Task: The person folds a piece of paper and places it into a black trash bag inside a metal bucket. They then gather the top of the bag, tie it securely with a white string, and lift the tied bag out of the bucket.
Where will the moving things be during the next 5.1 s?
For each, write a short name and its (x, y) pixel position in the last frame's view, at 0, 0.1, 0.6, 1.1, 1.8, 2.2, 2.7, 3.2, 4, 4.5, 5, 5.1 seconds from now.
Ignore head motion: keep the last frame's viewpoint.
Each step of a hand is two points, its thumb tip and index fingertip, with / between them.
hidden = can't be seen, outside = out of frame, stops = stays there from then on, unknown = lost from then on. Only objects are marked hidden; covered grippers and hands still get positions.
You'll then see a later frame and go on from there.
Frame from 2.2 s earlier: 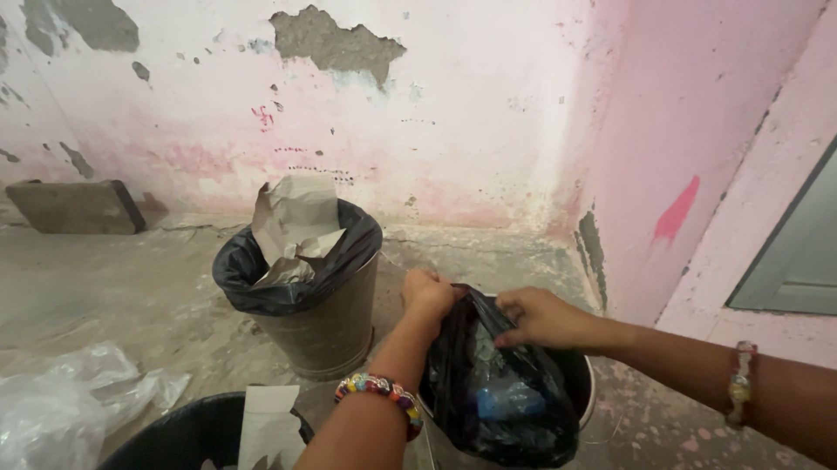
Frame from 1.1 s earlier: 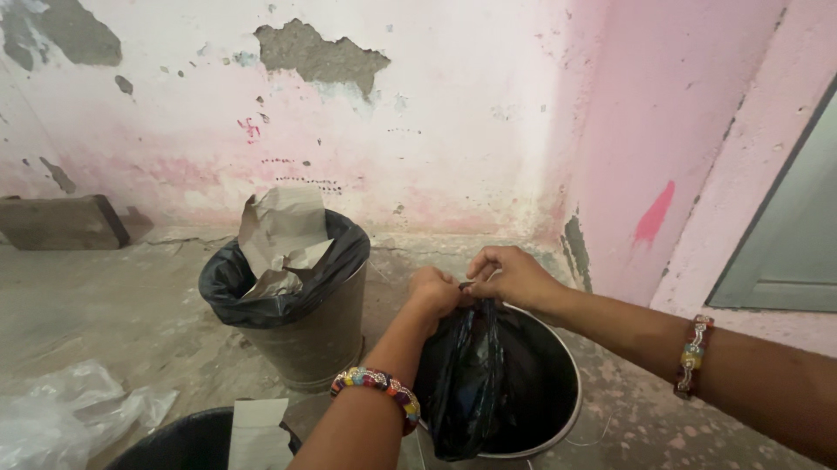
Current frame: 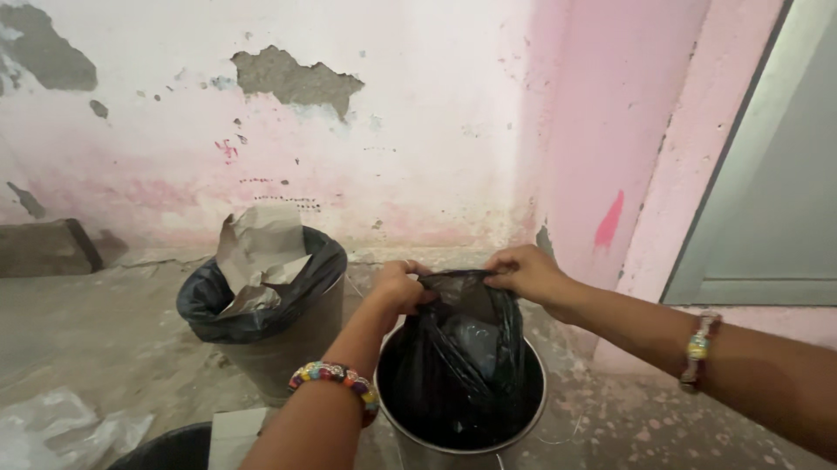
black trash bag: (464, 350) (464, 360) (458, 371) (461, 368) (459, 371) (454, 368) (454, 365) (465, 369) (453, 369) (457, 363) (464, 368) (465, 368)
left hand: (433, 296)/(431, 278) (444, 299)/(447, 277) (435, 297)/(436, 289) (423, 290)/(420, 291) (449, 300)/(450, 292) (436, 293)/(422, 291) (412, 304)/(402, 302) (451, 290)/(455, 279) (437, 286)/(431, 283) (453, 316)/(417, 284) (467, 293)/(472, 291) (461, 300)/(468, 306)
right hand: (489, 285)/(484, 282) (482, 287)/(468, 281) (445, 294)/(444, 281) (486, 317)/(480, 299) (447, 284)/(448, 275) (436, 294)/(432, 279) (487, 316)/(476, 311) (448, 279)/(440, 272) (430, 326)/(427, 291) (442, 299)/(440, 294) (456, 277)/(448, 273) (460, 263)/(455, 262)

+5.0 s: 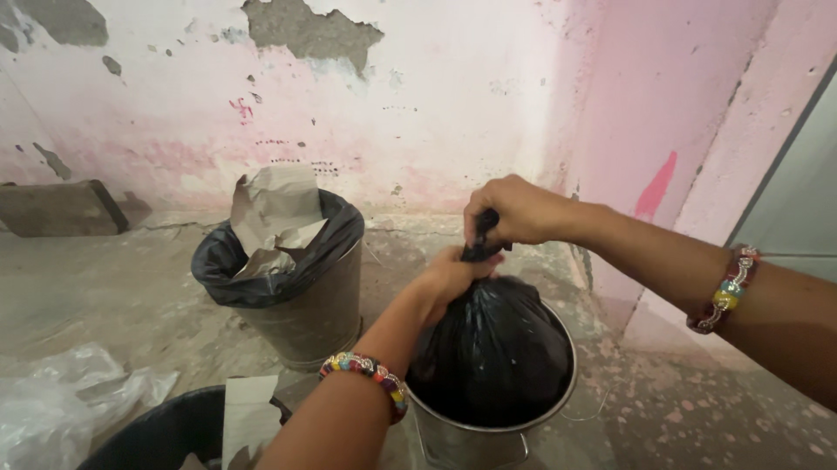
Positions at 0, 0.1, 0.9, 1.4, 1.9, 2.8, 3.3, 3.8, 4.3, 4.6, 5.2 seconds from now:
black trash bag: (489, 342) (490, 341) (482, 342) (482, 350) (496, 365) (492, 356) (480, 357) (478, 358) (480, 359) (475, 363) (469, 361)
white string: (600, 410) (600, 410) (600, 410) (600, 410) hidden hidden hidden (472, 280) (483, 274) (482, 291) (464, 321)
left hand: (494, 263)/(500, 261) (487, 270)/(494, 277) (476, 271)/(483, 274) (477, 266)/(482, 283) (500, 296)/(504, 312) (507, 291)/(511, 301) (486, 308)/(476, 300) (479, 296)/(479, 285) (464, 293)/(459, 292) (455, 296)/(442, 297) (459, 293)/(443, 283)
right hand: (484, 244)/(475, 240) (488, 229)/(483, 228) (478, 260)/(471, 255) (540, 260)/(537, 256) (551, 381)/(545, 366) (551, 339)/(549, 333) (511, 250)/(513, 247) (477, 256)/(477, 255) (507, 244)/(505, 240) (513, 263)/(510, 262) (476, 359)/(475, 357)

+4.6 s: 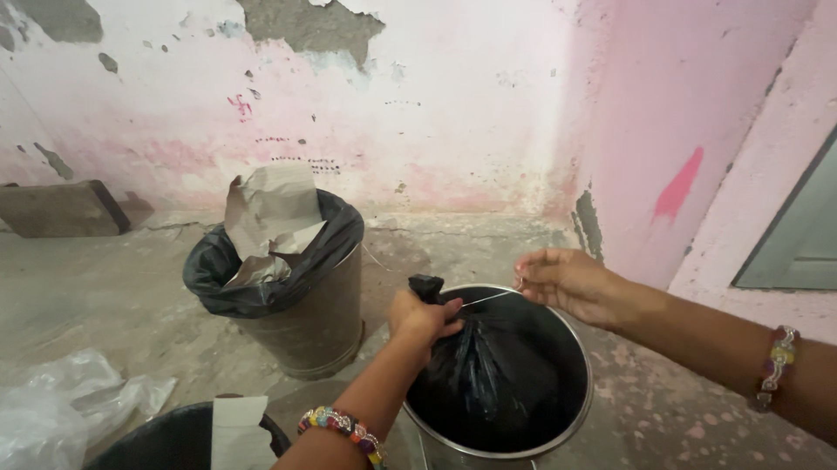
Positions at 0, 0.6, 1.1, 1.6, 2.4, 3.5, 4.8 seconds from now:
black trash bag: (481, 375) (475, 375) (484, 354) (482, 349) (487, 369) stops
white string: (489, 298) (469, 331) (440, 367) (446, 334) (456, 284) (473, 316) (443, 347)
left hand: (460, 304)/(446, 303) (464, 302)/(447, 290) (456, 311)/(446, 312) (446, 294)/(449, 294) (462, 317)/(461, 306) (462, 324)/(459, 315) (466, 335)/(455, 298)
right hand: (522, 269)/(519, 267) (482, 374)/(482, 372) (448, 395)/(445, 386) (449, 383)/(442, 382) (486, 305)/(476, 299) (496, 308)/(489, 315) (473, 335)/(463, 307)

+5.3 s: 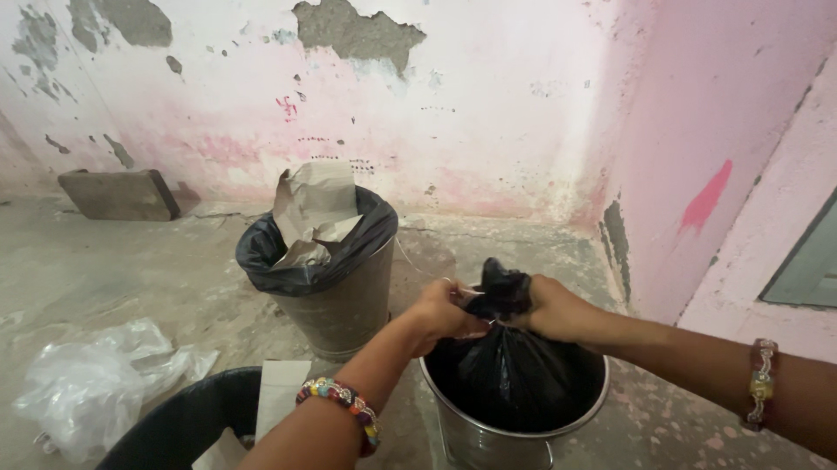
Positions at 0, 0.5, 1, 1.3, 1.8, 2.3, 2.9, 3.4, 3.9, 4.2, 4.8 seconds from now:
white string: (477, 298) (499, 287) (500, 296) (500, 302) (500, 311) (504, 309) hidden hidden (497, 316) hidden hidden
left hand: (485, 330)/(475, 299) (473, 309)/(486, 298) (480, 299)/(492, 276) (532, 319)/(499, 297) (505, 308)/(498, 299) (495, 309)/(488, 303) (492, 320)/(491, 304) (489, 326)/(484, 292) (493, 324)/(486, 292) (478, 309)/(485, 296) (495, 286)/(507, 267)
right hand: (503, 323)/(499, 307) (520, 326)/(505, 314) (514, 321)/(503, 306) (513, 315)/(512, 312) (513, 310)/(511, 301) (527, 301)/(524, 299) (494, 347)/(489, 342) (494, 322)/(489, 297) (507, 316)/(505, 304) (517, 323)/(510, 302) (523, 316)/(511, 306)

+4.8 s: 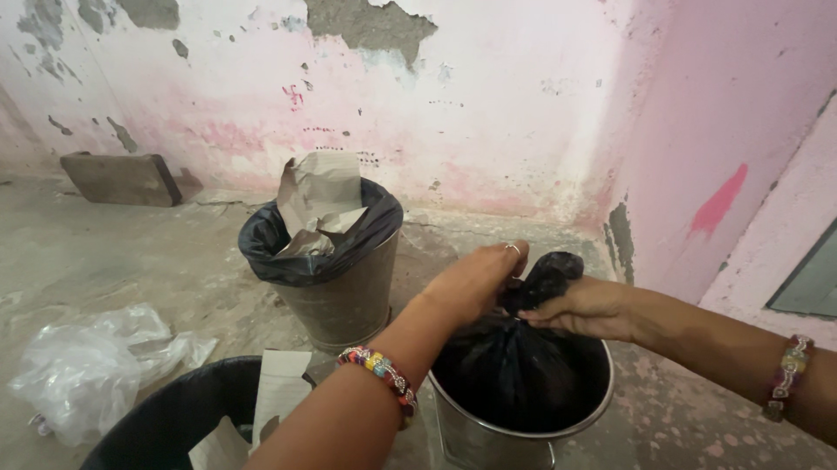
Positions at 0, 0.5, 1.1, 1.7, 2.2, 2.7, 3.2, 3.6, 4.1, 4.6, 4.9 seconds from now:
white string: hidden hidden (522, 297) (506, 299) (511, 300) (530, 310) (521, 309) (514, 308) (506, 307) (500, 303) (496, 300)
left hand: (504, 282)/(518, 264) (522, 314)/(514, 280) (517, 309)/(500, 290) (494, 294)/(493, 287) (501, 300)/(501, 288) (506, 309)/(496, 291) (493, 293)/(495, 283) (483, 290)/(486, 282) (484, 296)/(469, 284) (484, 300)/(481, 291) (482, 300)/(483, 291)
right hand: (532, 313)/(518, 304) (528, 304)/(521, 292) (518, 298)/(519, 297) (529, 307)/(518, 300) (527, 293)/(527, 289) (512, 286)/(508, 272) (509, 279)/(512, 270) (516, 283)/(502, 277) (510, 311)/(503, 298) (491, 322)/(494, 303) (504, 308)/(504, 294)

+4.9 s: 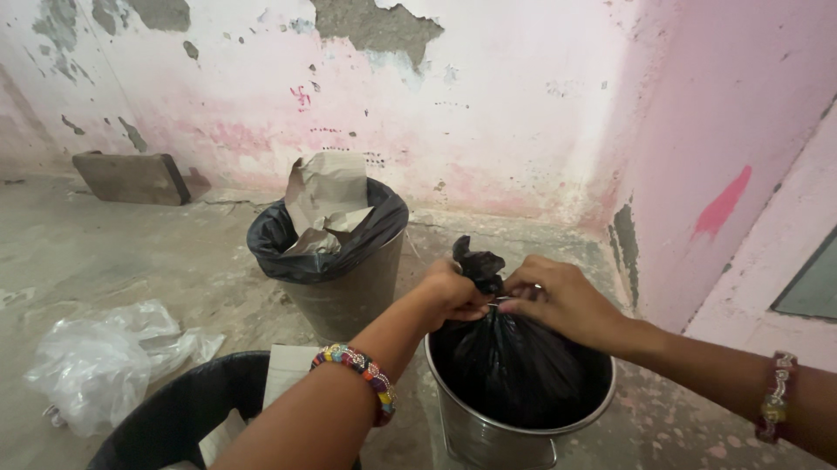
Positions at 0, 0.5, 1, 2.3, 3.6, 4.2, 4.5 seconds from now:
black trash bag: (513, 362) (516, 358) (518, 353) (518, 363) (564, 370) (564, 370) hidden
left hand: (486, 300)/(486, 291) (490, 307)/(491, 290) (498, 309)/(488, 287) (494, 301)/(489, 290) (563, 270)/(535, 222) (771, 391)/(752, 341) outside
right hand: (507, 308)/(507, 294) (517, 294)/(514, 284) (507, 295)/(494, 297) (501, 320)/(508, 313) (588, 246)/(590, 228) (824, 334)/(820, 313) outside

